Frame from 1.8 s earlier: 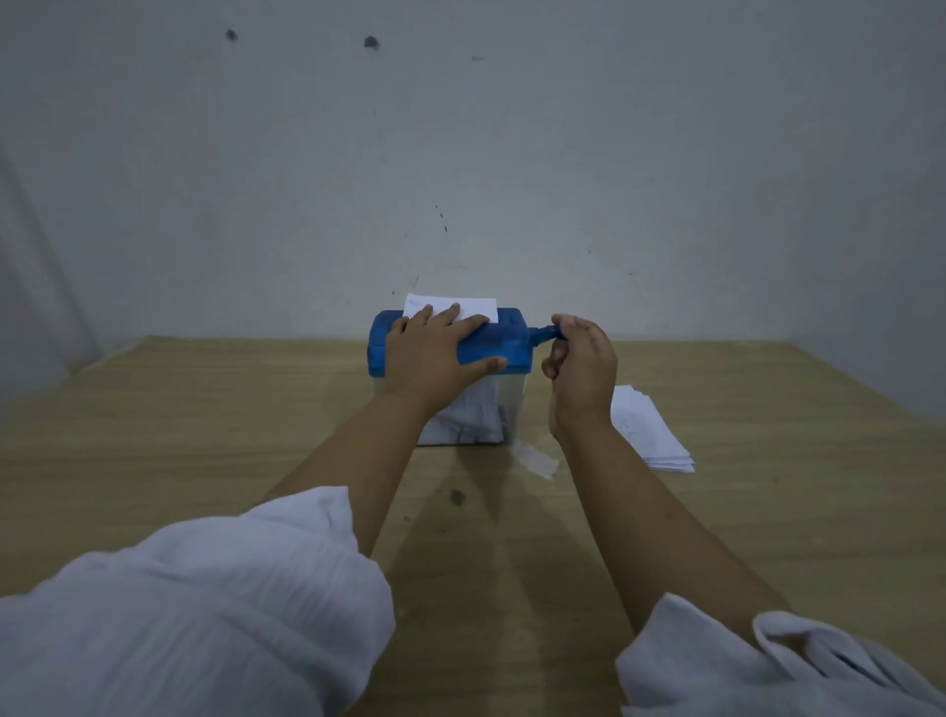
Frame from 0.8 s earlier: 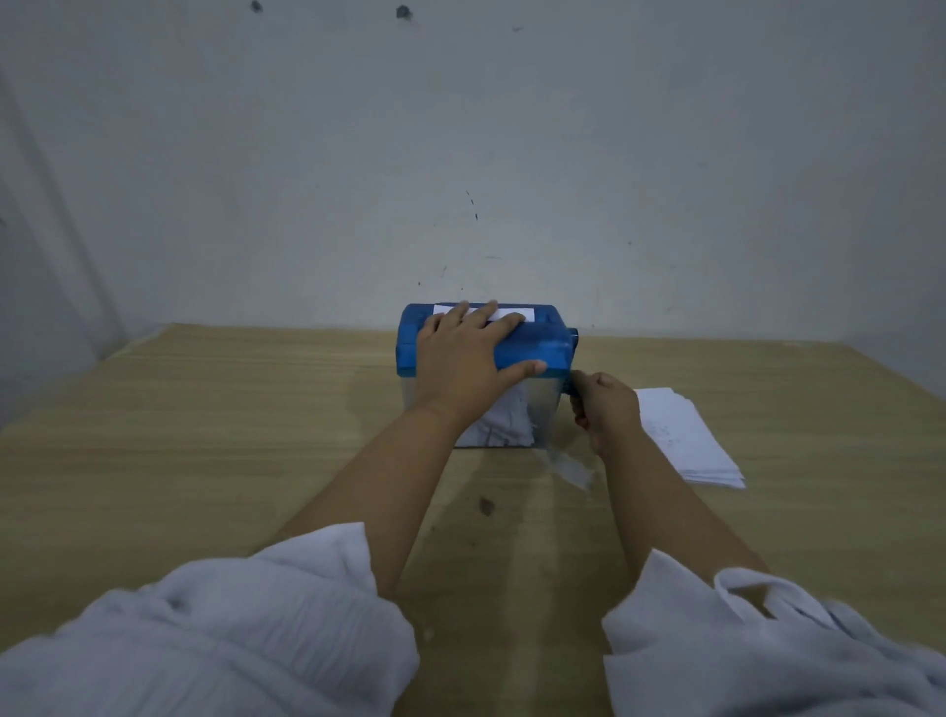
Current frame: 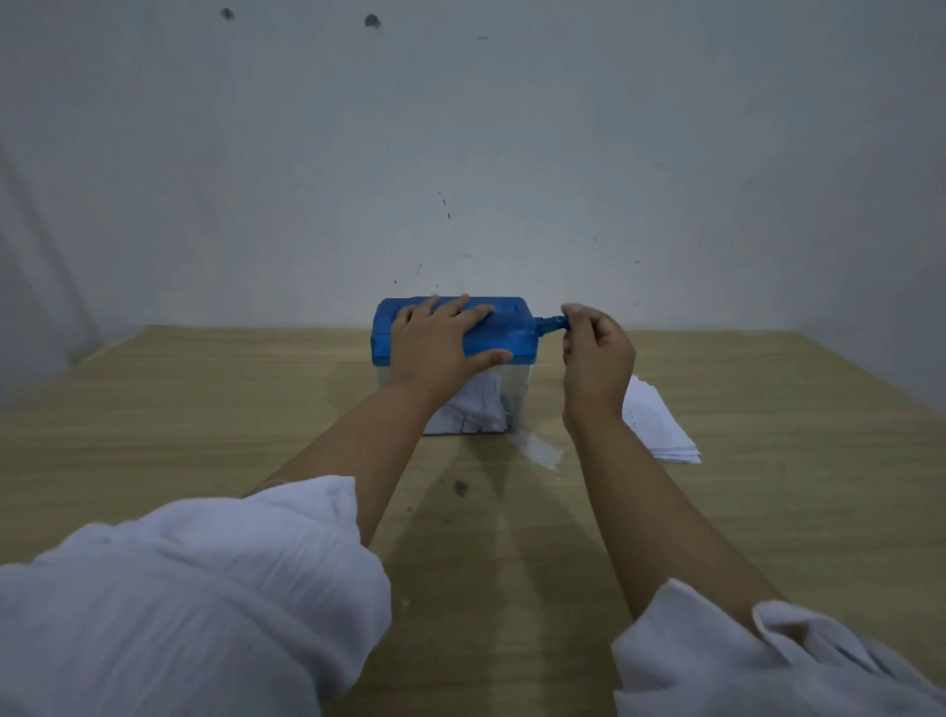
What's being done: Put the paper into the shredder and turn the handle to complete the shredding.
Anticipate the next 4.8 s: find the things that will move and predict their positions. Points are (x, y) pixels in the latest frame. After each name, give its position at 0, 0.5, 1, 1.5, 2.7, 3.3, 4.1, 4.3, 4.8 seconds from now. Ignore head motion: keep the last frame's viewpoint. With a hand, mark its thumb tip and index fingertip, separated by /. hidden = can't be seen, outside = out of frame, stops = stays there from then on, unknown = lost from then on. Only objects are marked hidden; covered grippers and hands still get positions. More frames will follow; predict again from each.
blue shredder crank handle: (548, 324) (537, 300) (537, 354) (540, 366) stops
white handwritten paper sheet: (655, 418) (655, 418) (655, 418) (622, 413) (647, 378) (491, 280) (453, 250) stops
left hand: (508, 347)/(486, 298) (509, 346)/(490, 296) (504, 350)/(474, 314) (603, 435)/(594, 392) (621, 427)/(612, 395) (458, 294)/(460, 285) (411, 283)/(416, 270) (412, 286)/(417, 273) (480, 325)/(479, 276)
right hand: (574, 309)/(560, 317) (543, 251)/(544, 284) (541, 352)/(542, 389) (638, 413)/(656, 405) (686, 384)/(680, 403) (537, 289)/(528, 273) (487, 283)/(498, 274) (490, 286)/(487, 295) (487, 295)/(489, 313)

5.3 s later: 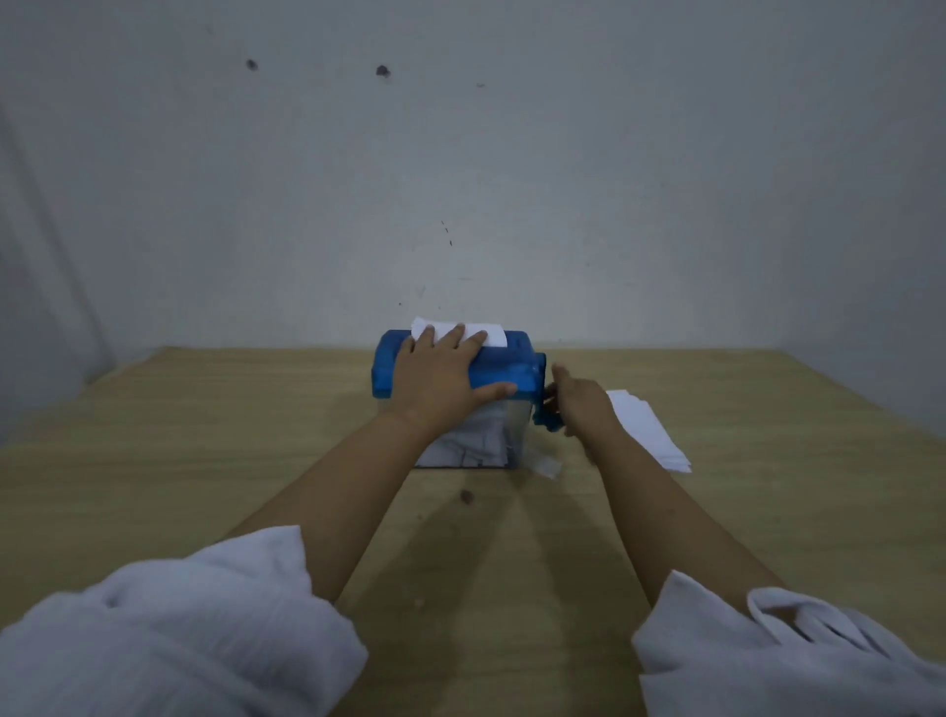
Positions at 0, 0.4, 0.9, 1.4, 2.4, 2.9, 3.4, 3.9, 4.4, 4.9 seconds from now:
blue shredder crank handle: (541, 399) (547, 388) (551, 373) (544, 335) (546, 395) (553, 349) (543, 340) (542, 383) (552, 388) (550, 333)
left hand: (513, 382)/(482, 325) (513, 378)/(489, 329) (512, 377)/(492, 332) (511, 382)/(494, 333) (521, 382)/(499, 333) stops
right hand: (557, 365)/(537, 401) (565, 397)/(560, 400) (568, 377)/(565, 377) (546, 284)/(555, 313) (561, 395)/(566, 426) (569, 323)/(558, 333) (546, 297)/(540, 311) (540, 386)/(542, 405) (571, 385)/(567, 410) (558, 289)/(564, 305)

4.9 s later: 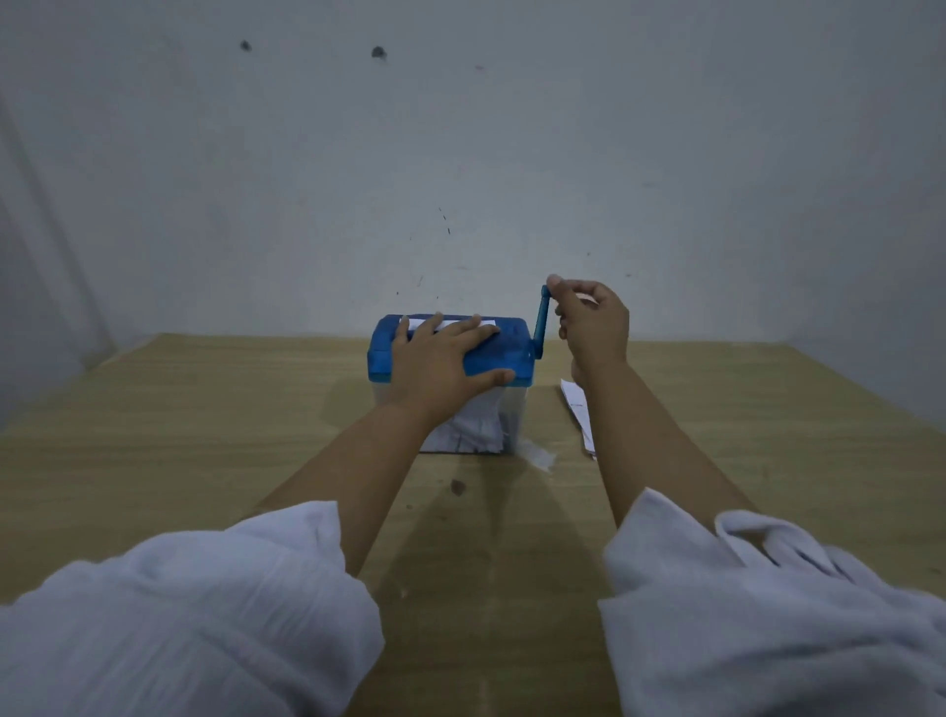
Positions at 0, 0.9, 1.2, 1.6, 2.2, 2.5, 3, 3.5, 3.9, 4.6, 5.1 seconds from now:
blue shredder crank handle: (541, 319) (533, 372) (543, 347) (538, 315) (530, 374) stops
white handwritten paper sheet: (578, 411) (578, 411) (578, 411) (578, 411) (578, 411) (578, 411) (671, 398) (683, 397) (686, 394) (671, 318) (431, 246)
left hand: (512, 364)/(495, 317) (512, 359)/(490, 316) (512, 360)/(490, 316) (512, 360)/(492, 313) (507, 360)/(484, 317) (542, 434)/(532, 367) (622, 456)/(607, 408) (628, 467)/(610, 429) (628, 469)/(609, 427) (603, 349)/(576, 311) (424, 298)/(433, 280)
right hand: (550, 275)/(557, 292) (541, 383)/(544, 406) (564, 321)/(559, 351) (542, 253)/(554, 293) (534, 366)/(530, 406) (605, 374)/(590, 393) (633, 418)/(655, 415) (659, 416)/(663, 413) (678, 413)/(677, 418) (649, 353)/(662, 338) (499, 290)/(489, 275)

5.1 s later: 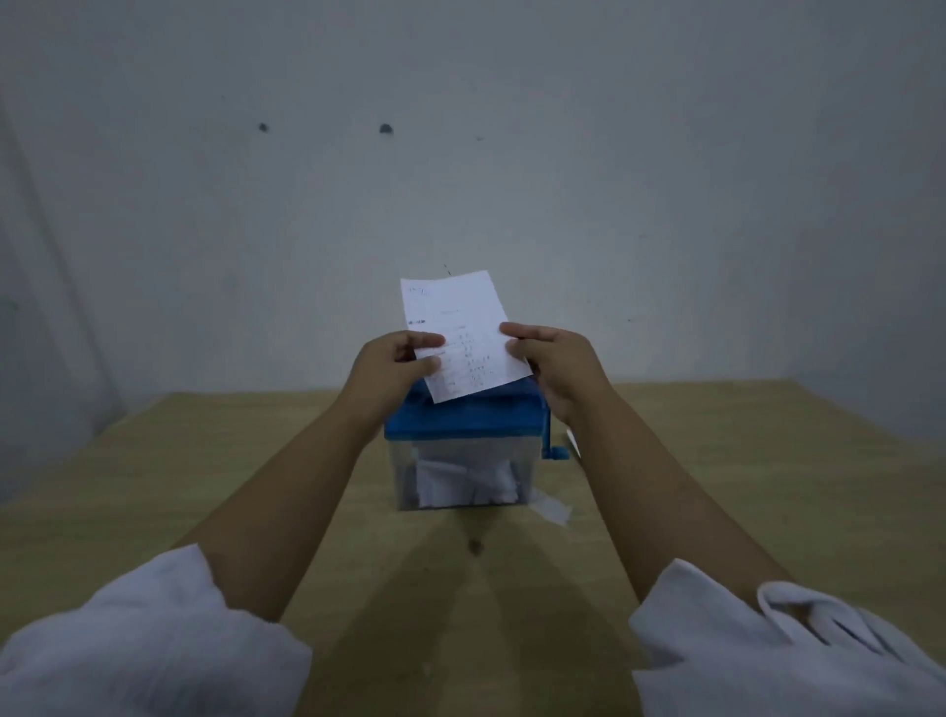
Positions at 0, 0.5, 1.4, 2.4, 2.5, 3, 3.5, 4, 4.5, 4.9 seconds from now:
blue shredder crank handle: (547, 436) (547, 436) (547, 436) (551, 391) (551, 386) (540, 371) (545, 403) (550, 419) (553, 375) (545, 371)
white handwritten paper sheet: (463, 336) (454, 324) (452, 350) (463, 373) (464, 372) (461, 360) (460, 357) (472, 367) (471, 365) (465, 363)
left hand: (437, 358)/(445, 340) (436, 351)/(443, 342) (510, 408)/(494, 358) (512, 409)/(496, 368) (513, 406)/(497, 367) (512, 407)/(499, 365) (517, 419)/(497, 366) stops
right hand: (509, 347)/(499, 332) (503, 355)/(499, 339) (540, 359)/(519, 360) (567, 380)/(568, 376) (566, 366)/(568, 366) (540, 329)/(534, 344) (544, 422)/(539, 428) (573, 419)/(562, 450) (571, 324)/(569, 352) (547, 314)/(550, 358)

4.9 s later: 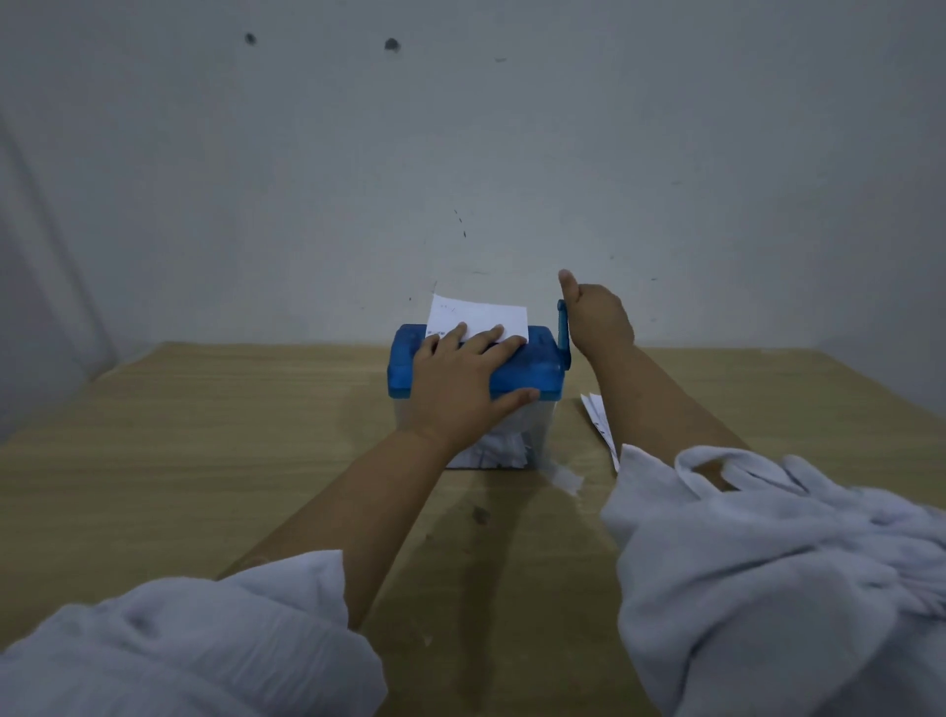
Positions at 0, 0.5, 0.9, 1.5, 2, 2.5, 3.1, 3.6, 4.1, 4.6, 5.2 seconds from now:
blue shredder crank handle: (563, 333) (563, 335) (569, 362) (561, 388) (580, 372) (579, 339) (577, 334) (571, 359) (566, 384) (581, 361) (574, 395)
left hand: (534, 382)/(517, 328) (535, 381)/(517, 326) (535, 382)/(517, 327) (535, 378)/(514, 328) (540, 379)/(521, 327) (538, 381)/(522, 327) (540, 379)/(523, 327) (541, 378)/(522, 324) (541, 377)/(518, 324) (539, 376)/(519, 324) (573, 427)/(565, 386)
right hand: (568, 269)/(569, 318) (563, 280)/(563, 324) (553, 362)/(564, 361) (573, 385)/(567, 429) (606, 343)/(600, 403) (613, 258)/(599, 325) (595, 274)/(579, 290) (554, 340)/(554, 348) (575, 382)/(565, 427) (607, 330)/(605, 385) (658, 402)/(651, 414)

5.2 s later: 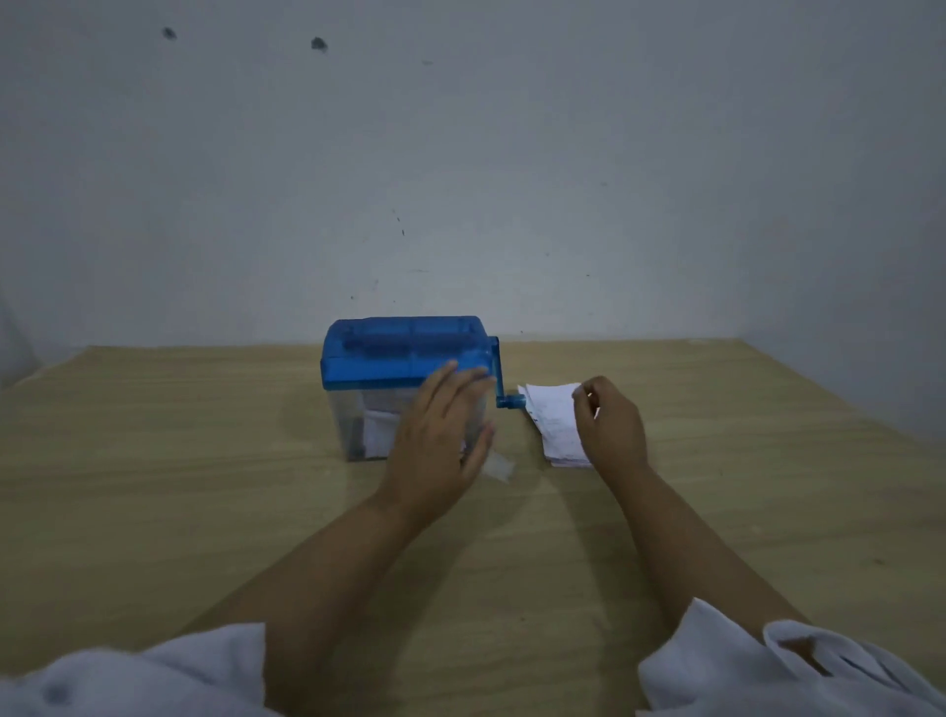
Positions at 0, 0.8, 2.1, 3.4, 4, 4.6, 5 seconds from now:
white handwritten paper sheet: (560, 421) (594, 412) (442, 304) (401, 268) (402, 306) (403, 322) (408, 327)
left hand: (494, 413)/(489, 375) (591, 470)/(578, 437) (418, 320)/(414, 303) (379, 305)/(380, 294) (457, 369)/(437, 310) (455, 378)/(443, 325) (457, 378)/(446, 328)
right hand: (584, 389)/(578, 401) (623, 423)/(627, 422) (499, 316)/(518, 296) (449, 310)/(441, 293) (469, 317)/(458, 309) (528, 375)/(517, 412) (529, 353)/(517, 345)

